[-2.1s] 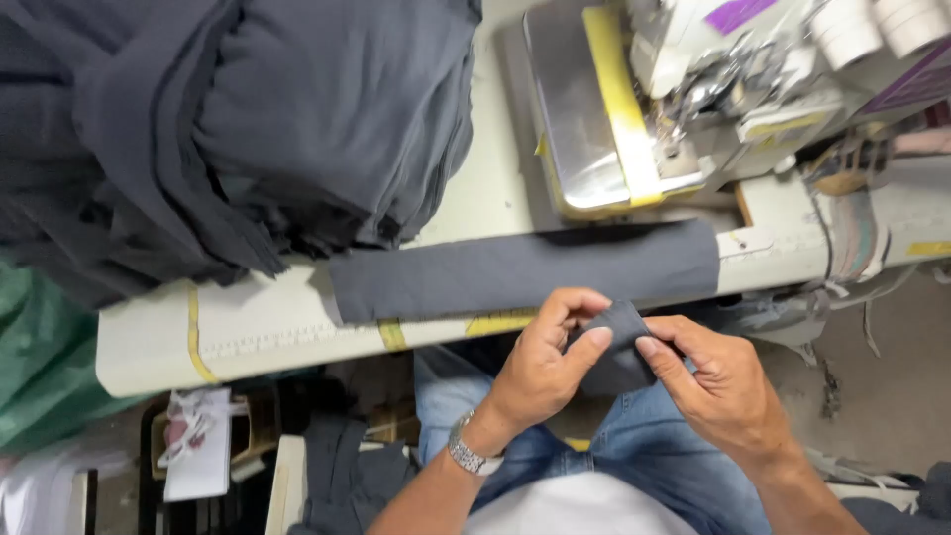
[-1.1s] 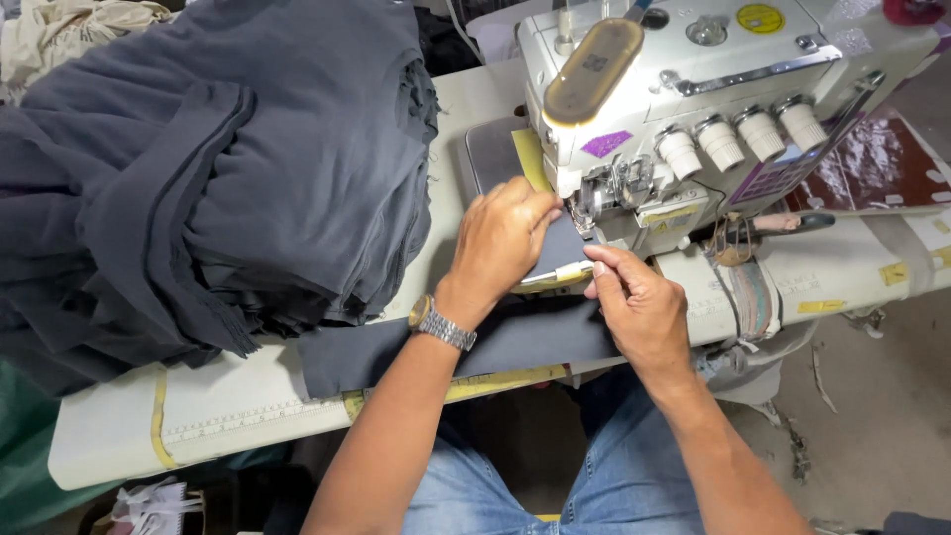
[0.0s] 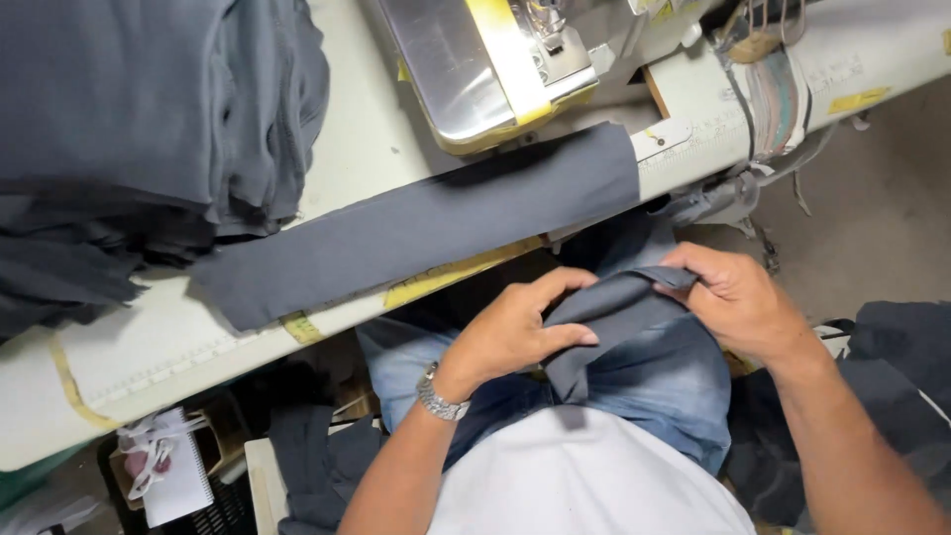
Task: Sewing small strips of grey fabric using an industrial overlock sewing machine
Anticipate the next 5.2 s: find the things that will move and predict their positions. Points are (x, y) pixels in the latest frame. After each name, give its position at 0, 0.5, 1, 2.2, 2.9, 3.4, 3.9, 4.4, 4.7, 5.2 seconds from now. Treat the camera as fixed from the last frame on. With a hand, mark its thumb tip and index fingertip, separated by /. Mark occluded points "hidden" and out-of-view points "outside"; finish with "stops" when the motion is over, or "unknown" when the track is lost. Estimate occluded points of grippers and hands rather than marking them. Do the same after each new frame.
grey fabric strip: (612, 309) (632, 300) (632, 300) (632, 300) (632, 300) (632, 300) (632, 300) (632, 300) (632, 300) hidden
grey fabric strip: (431, 226) (431, 226) (426, 231) (558, 309) (549, 306) (557, 114) (526, 83) outside (555, 196) (645, 290)
left hand: (594, 337)/(597, 288) (635, 212)/(621, 208) (616, 185)/(626, 185) (546, 269)/(551, 272) (543, 274)/(544, 254) (556, 54)/(554, 55) (526, 19)/(514, 17) outside (541, 152)/(557, 130) (556, 329)/(562, 301)
right hand: (675, 285)/(650, 285) (694, 252)/(689, 226) (687, 183)/(662, 181) (587, 266)/(570, 253) (580, 278)/(568, 265) (602, 103)/(612, 89) (577, 70)/(593, 72) (591, 97)/(613, 87) (626, 219)/(645, 136) (708, 285)/(713, 271)

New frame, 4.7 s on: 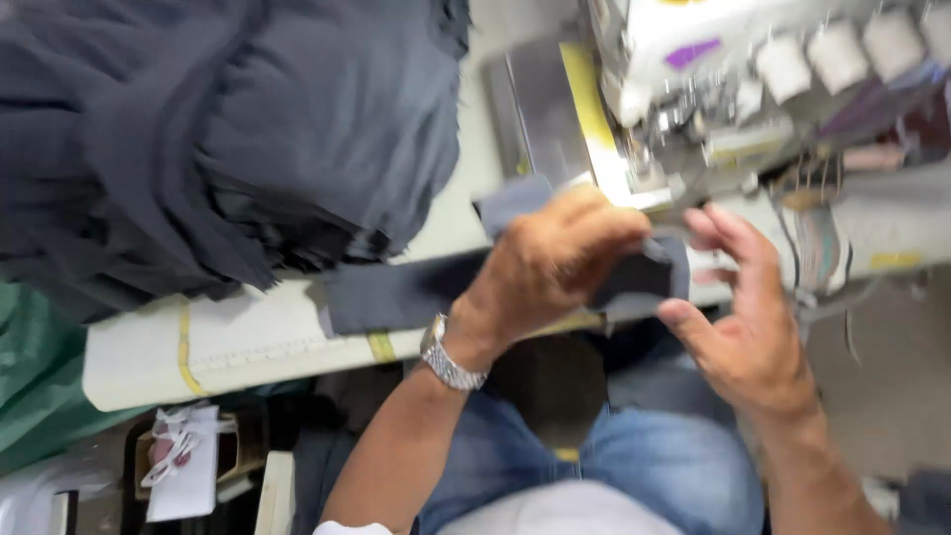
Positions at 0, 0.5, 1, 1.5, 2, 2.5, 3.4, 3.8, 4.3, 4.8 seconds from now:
grey fabric strip: (624, 267) (679, 386) (664, 389) stops
grey fabric strip: (438, 290) (438, 290) (505, 281) (500, 281) (530, 281) (451, 341) (558, 360) (559, 361) (583, 346) (623, 210)
left hand: (619, 234)/(635, 221) (590, 400)/(600, 376) (664, 280)/(657, 274) (651, 275)/(656, 279) (525, 297)/(522, 239) (276, 345)/(280, 325) (579, 334)/(581, 330) (557, 317)/(556, 315) (563, 319)/(560, 305) (625, 167)/(629, 164)
right hand: (674, 302)/(697, 242) (741, 395)/(748, 384) (717, 319)/(714, 297) (688, 274)/(692, 269) (649, 257)/(637, 247) (652, 302)/(650, 287) (618, 361)/(607, 344) (622, 379)/(605, 339) (624, 334)/(611, 326) (659, 216)/(664, 200)

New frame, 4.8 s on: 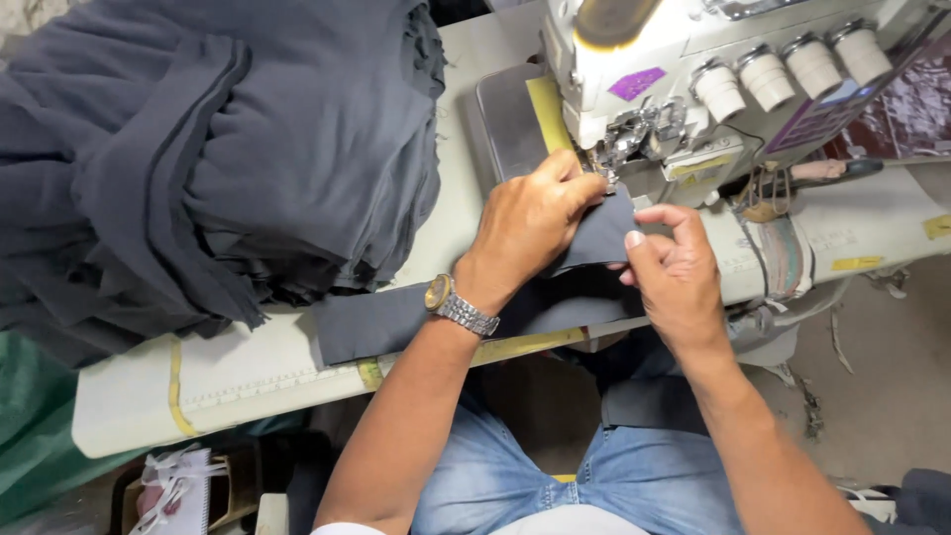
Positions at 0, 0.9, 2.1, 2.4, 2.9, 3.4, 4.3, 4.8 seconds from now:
grey fabric strip: (597, 235) (535, 116) (630, 255) (639, 273) (681, 404) (660, 409) stops
grey fabric strip: (505, 308) (505, 308) (505, 308) (505, 308) (505, 308) (489, 305) (534, 317) (595, 375)
left hand: (599, 195)/(602, 192) (496, 94)/(507, 92) (607, 308)/(612, 305) (615, 324)/(615, 319) (626, 399)/(625, 387) (644, 289)/(635, 287) (287, 339)/(286, 325) (585, 342)/(585, 350)
right hand: (635, 238)/(638, 223) (620, 252)/(616, 218) (684, 242)/(651, 221) (710, 243)/(688, 240) (741, 387)/(743, 384) (710, 334)/(705, 313) unknown

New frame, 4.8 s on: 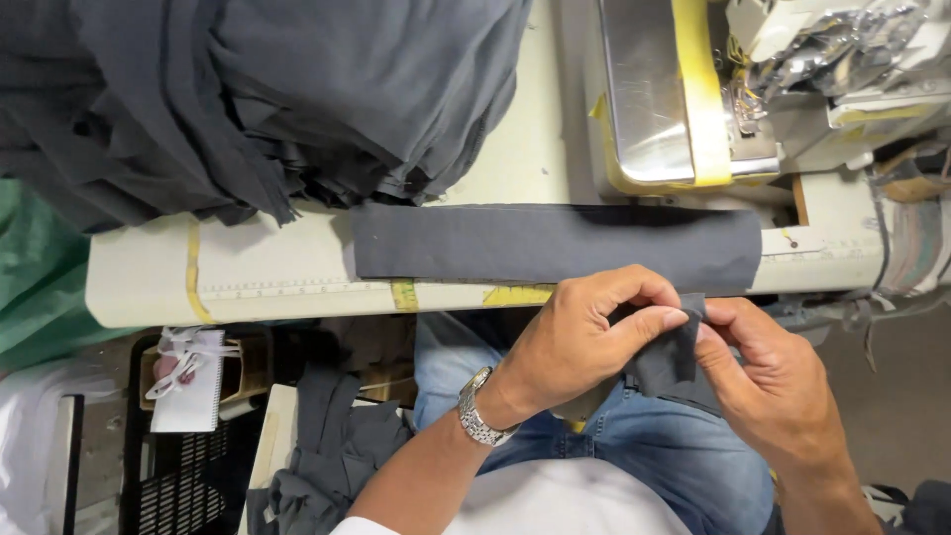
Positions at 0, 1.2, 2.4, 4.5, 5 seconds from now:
grey fabric strip: (664, 349) (648, 336) (678, 131) (690, 379) (690, 379)
left hand: (676, 315)/(671, 323) (636, 297)/(615, 296) (708, 74)/(699, 87) unknown
right hand: (697, 332)/(683, 320) (662, 371)/(655, 302) (759, 171)/(741, 148) (811, 357)/(806, 338) (747, 243)/(768, 216)

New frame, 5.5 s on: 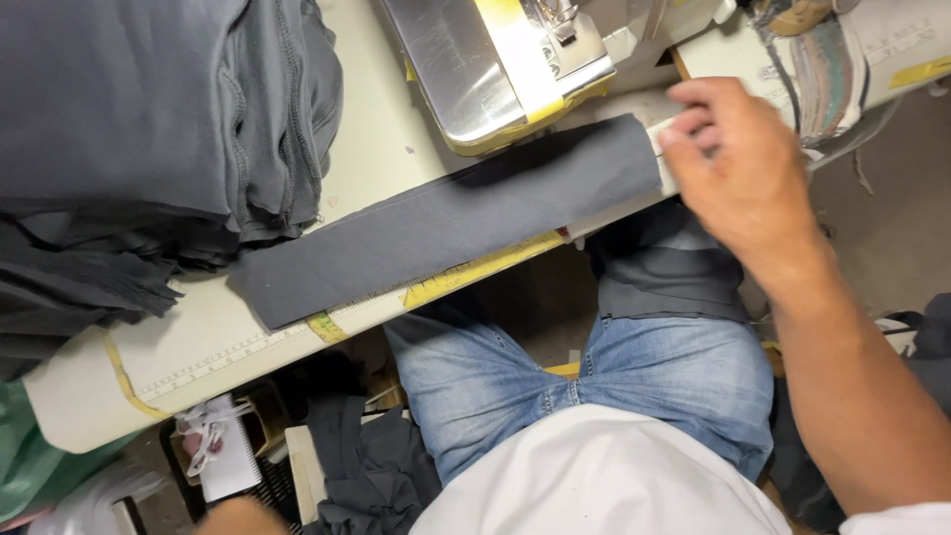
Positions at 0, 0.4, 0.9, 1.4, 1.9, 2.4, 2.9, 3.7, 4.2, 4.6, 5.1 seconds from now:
grey fabric strip: (453, 220) (453, 220) (453, 220) (440, 236) (434, 241) (398, 280) (531, 331) (540, 319) (546, 113) (505, 68) outside
left hand: outside/(445, 526) (631, 191)/(632, 183) (635, 175)/(616, 159) (631, 179)/(639, 186) (569, 239)/(524, 194) (97, 386)/(87, 381) (529, 285)/(532, 291) (530, 296)/(525, 270) (546, 49)/(545, 40) outside/(503, 3) outside
right hand: (668, 135)/(676, 96) (688, 195)/(684, 171) (706, 182)/(696, 170) (664, 161)/(659, 122) (572, 183)/(604, 215) (655, 163)/(683, 172) (589, 272)/(582, 260) (591, 288)/(574, 276) (612, 101)/(613, 75) (598, 85)/(565, 65) (594, 110)/(573, 58)

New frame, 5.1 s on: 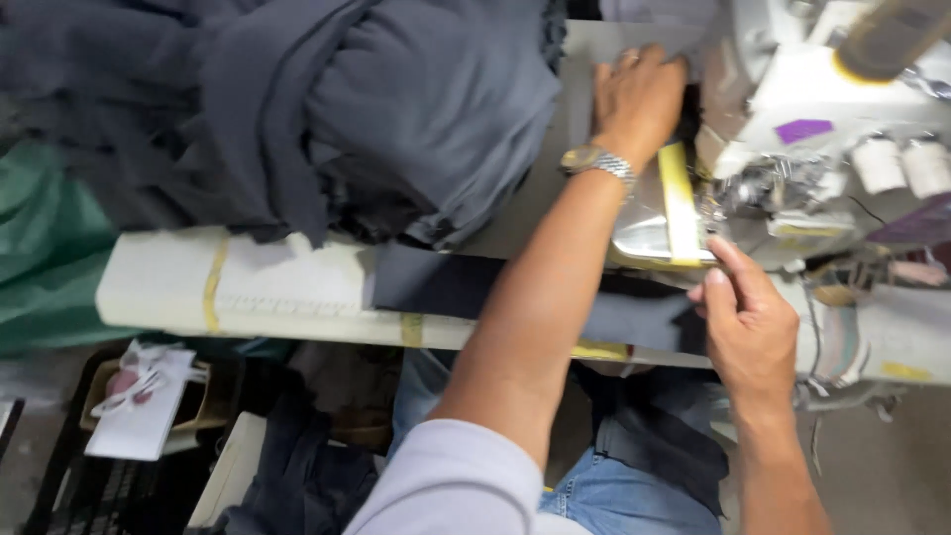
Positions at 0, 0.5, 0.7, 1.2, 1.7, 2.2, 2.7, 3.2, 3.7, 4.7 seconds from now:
grey fabric strip: (687, 116) (682, 295) (679, 393) (669, 443) stops
grey fabric strip: (483, 288) (483, 288) (483, 288) (483, 288) (541, 297) (623, 310) (640, 376) (633, 384) (630, 395) (657, 205)
left hand: (664, 88)/(679, 82) (688, 275)/(706, 257) (679, 408)/(692, 358) (693, 377)/(700, 371) (704, 328)/(714, 332) (407, 303)/(443, 249) (630, 362)/(639, 357) (655, 370)/(625, 369) (638, 377)/(632, 362) (673, 167)/(666, 170)
right hand: (717, 275)/(712, 240) (721, 354)/(780, 290) (720, 388)/(713, 377) (783, 459)/(783, 441) (763, 364)/(745, 355) (791, 322)/(784, 314) (670, 365)/(663, 357) (662, 384)/(650, 365) (663, 389)/(644, 377) (712, 242)/(720, 250)

